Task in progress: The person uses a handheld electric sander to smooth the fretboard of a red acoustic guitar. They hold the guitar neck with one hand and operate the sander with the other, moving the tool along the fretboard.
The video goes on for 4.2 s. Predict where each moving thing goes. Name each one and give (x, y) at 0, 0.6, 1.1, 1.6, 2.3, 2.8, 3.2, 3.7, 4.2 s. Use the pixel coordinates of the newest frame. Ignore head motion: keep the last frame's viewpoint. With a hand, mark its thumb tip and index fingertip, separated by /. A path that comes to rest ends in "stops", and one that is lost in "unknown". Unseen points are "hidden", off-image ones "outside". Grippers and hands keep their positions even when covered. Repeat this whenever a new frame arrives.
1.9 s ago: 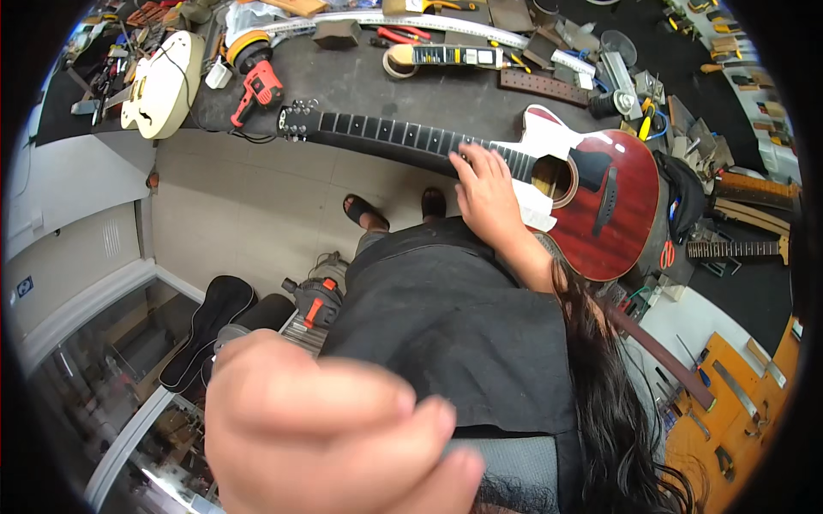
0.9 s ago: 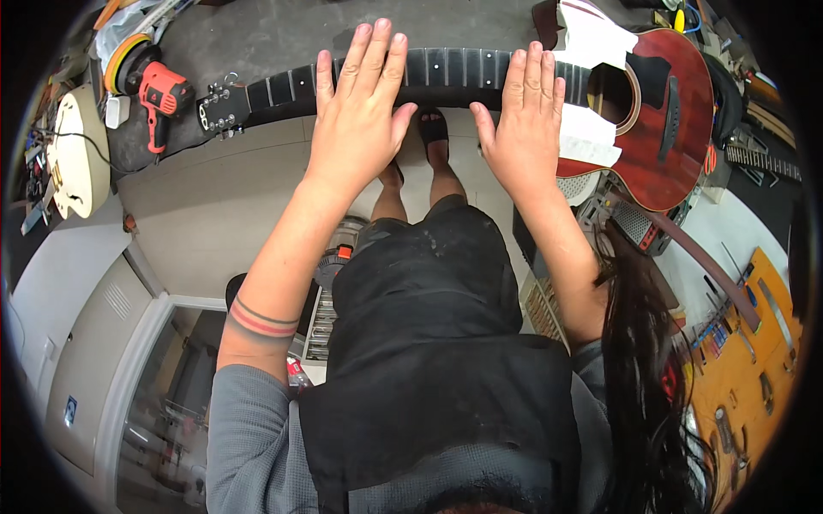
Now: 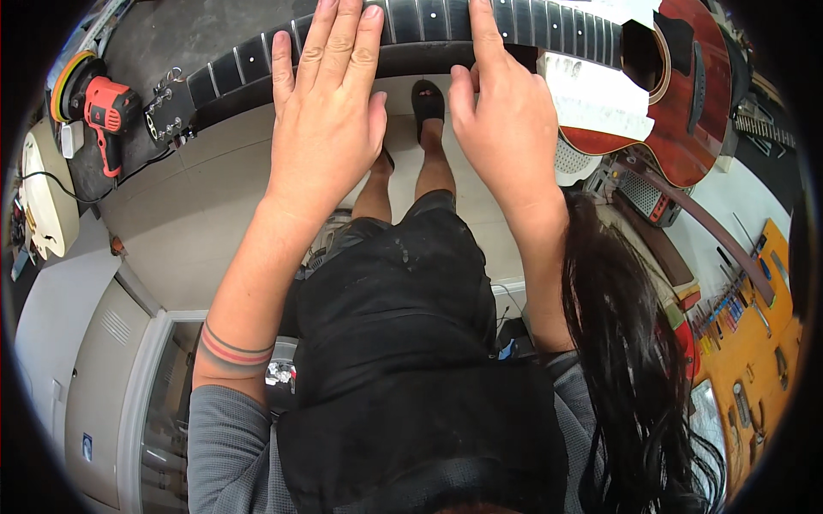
red acoustic guitar: (637, 57) (637, 58) (640, 57) (643, 57) (659, 51) (718, 143) (642, 422) (494, 359) (485, 151)
right hand: (466, 77)/outside (470, 75)/outside (462, 124)/(497, 41) (444, 98)/(477, 26) (394, 38)/(433, 31) (408, 139)/(484, 119) outside/(609, 503) unknown

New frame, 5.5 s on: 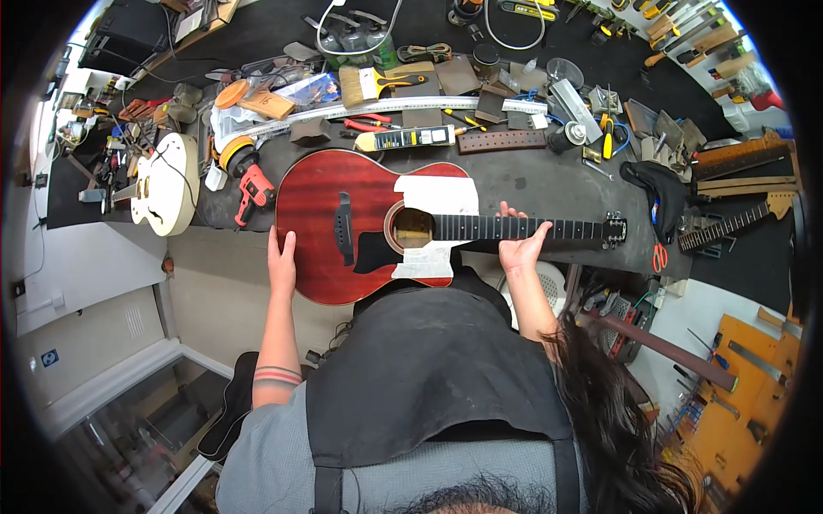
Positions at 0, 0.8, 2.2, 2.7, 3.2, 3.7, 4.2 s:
red acoustic guitar: (414, 227) (450, 223) (417, 220) stops
red electric sander with yellow pad: (249, 179) (254, 174) (244, 257) (314, 245) (327, 238) (334, 226) (346, 204)
polishing compound bar in black and yellow wrapper: (406, 137) (406, 137) (402, 240) (434, 267) (440, 269) (442, 271) (519, 293)
left hand: (289, 231)/(275, 224) (259, 207)/(244, 179) (264, 295)/(271, 272) (304, 293)/(318, 269) (304, 283)/(324, 260) (309, 268)/(328, 249) (321, 249)/(340, 227)
right hand: (554, 223)/(522, 214) (549, 228)/(566, 222) (402, 255)/(409, 222) (436, 293)/(437, 252) (443, 298)/(446, 260) (441, 299)/(450, 259) (518, 287)/(523, 271)

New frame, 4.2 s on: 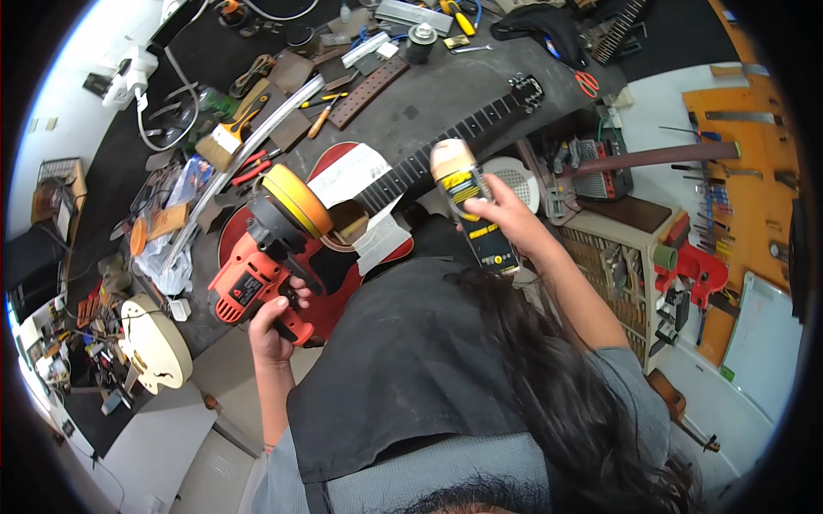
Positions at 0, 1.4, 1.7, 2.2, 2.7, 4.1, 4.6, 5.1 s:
red electric sander with yellow pad: (266, 252) (323, 242) (327, 238) (327, 235) (326, 231) (332, 237) (339, 247) (349, 256)
polishing compound bar in black and yellow wrapper: (472, 206) (425, 103) (433, 91) stops
left hand: (280, 302)/(284, 271) (343, 278)/(305, 247) (348, 271)/(313, 242) (346, 265)/(322, 248) (344, 261)/(322, 246) (350, 265)/(324, 245) (356, 281)/(325, 254) (369, 294)/(324, 258)
right hand: (467, 201)/(465, 183) (436, 108)/(415, 89) (435, 156)/(416, 127) (434, 175)/(417, 147) stops

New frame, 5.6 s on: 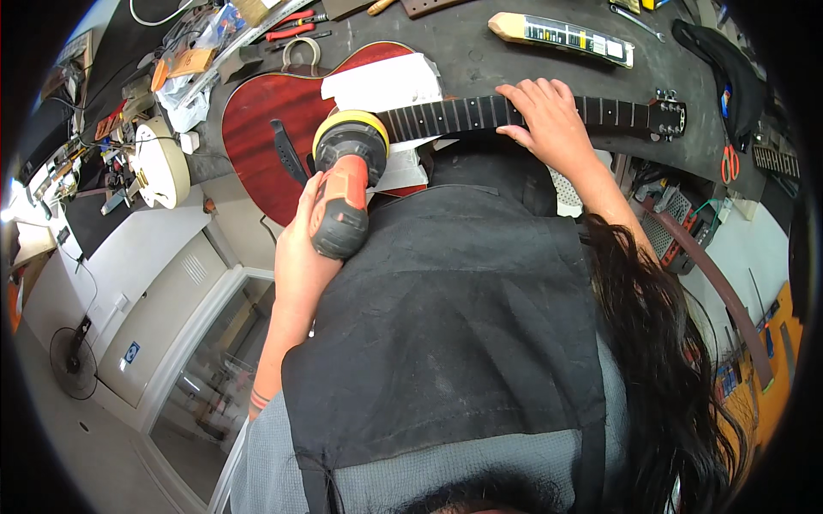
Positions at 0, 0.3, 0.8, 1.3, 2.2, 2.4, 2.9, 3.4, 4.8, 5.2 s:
red electric sander with yellow pad: (345, 180) (324, 166) (330, 152) (331, 150) (334, 153) (336, 151) (332, 144) (342, 158) (355, 183) (354, 181)
left hand: (345, 225)/(317, 169) (326, 218)/(303, 167) (327, 198)/(300, 148) (329, 196)/(299, 145) (338, 202)/(308, 149) (334, 206)/(313, 152) (333, 192)/(318, 152) (335, 204)/(322, 158) (356, 233)/(321, 172) (357, 233)/(322, 172)

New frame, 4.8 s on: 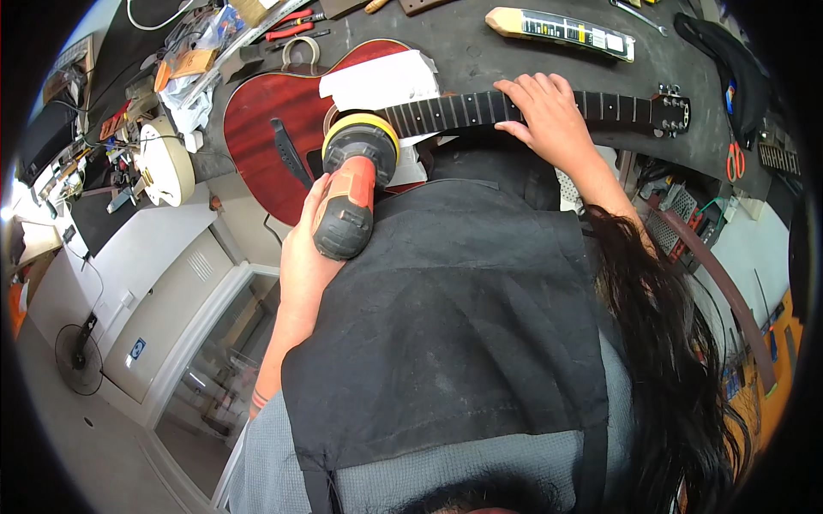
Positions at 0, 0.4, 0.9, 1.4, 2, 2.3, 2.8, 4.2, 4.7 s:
red electric sander with yellow pad: (354, 181) (353, 179) (328, 155) (273, 146) (328, 157) (322, 154) (294, 145) (330, 163) (303, 149)
polishing compound bar in black and yellow wrapper: (561, 32) (561, 32) (561, 32) (549, 17) (495, 166) (484, 173) (489, 163) (483, 175) (485, 167)
left hand: (355, 231)/(320, 171) (356, 231)/(321, 170) (330, 203)/(297, 155) (300, 211)/(288, 182) (326, 222)/(332, 201) (322, 221)/(332, 194) (300, 211)/(312, 170) (328, 233)/(334, 213) (314, 213)/(313, 198)
right hand: (503, 124)/(502, 82) (503, 124)/(502, 83) (504, 118)/(505, 76) (543, 39)/(552, 9) (490, 194)/(494, 138) (481, 203)/(486, 148) (486, 192)/(497, 145) (470, 200)/(487, 161) (475, 191)/(492, 156)

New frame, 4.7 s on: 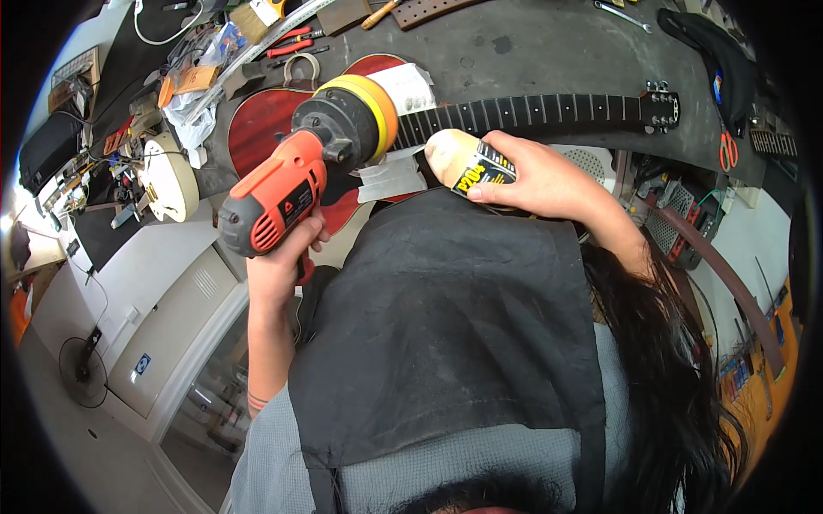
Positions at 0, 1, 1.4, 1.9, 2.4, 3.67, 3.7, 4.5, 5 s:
red electric sander with yellow pad: (306, 161) (341, 156) (347, 164) (350, 180) (360, 188) (351, 167) (352, 168) (355, 185) (346, 199)
polishing compound bar in black and yellow wrapper: (481, 172) (518, 158) (521, 159) (521, 160) (520, 164) (516, 172) (515, 171) (502, 173) (487, 179)
left hand: (318, 221)/(317, 207) (347, 200)/(322, 152) (348, 208)/(324, 160) (353, 229)/(321, 173) (361, 237)/(335, 176) (351, 211)/(327, 157) (350, 214)/(326, 159) (355, 235)/(325, 175) (341, 269)/(327, 218)
right hand: (472, 196)/(488, 162) (505, 167)/(515, 104) (508, 169)/(517, 107) (510, 170)/(517, 109) (509, 175)/(511, 123) (503, 184)/(510, 141) (503, 184)/(510, 141) (489, 188)/(492, 146) (461, 193)/(460, 161)

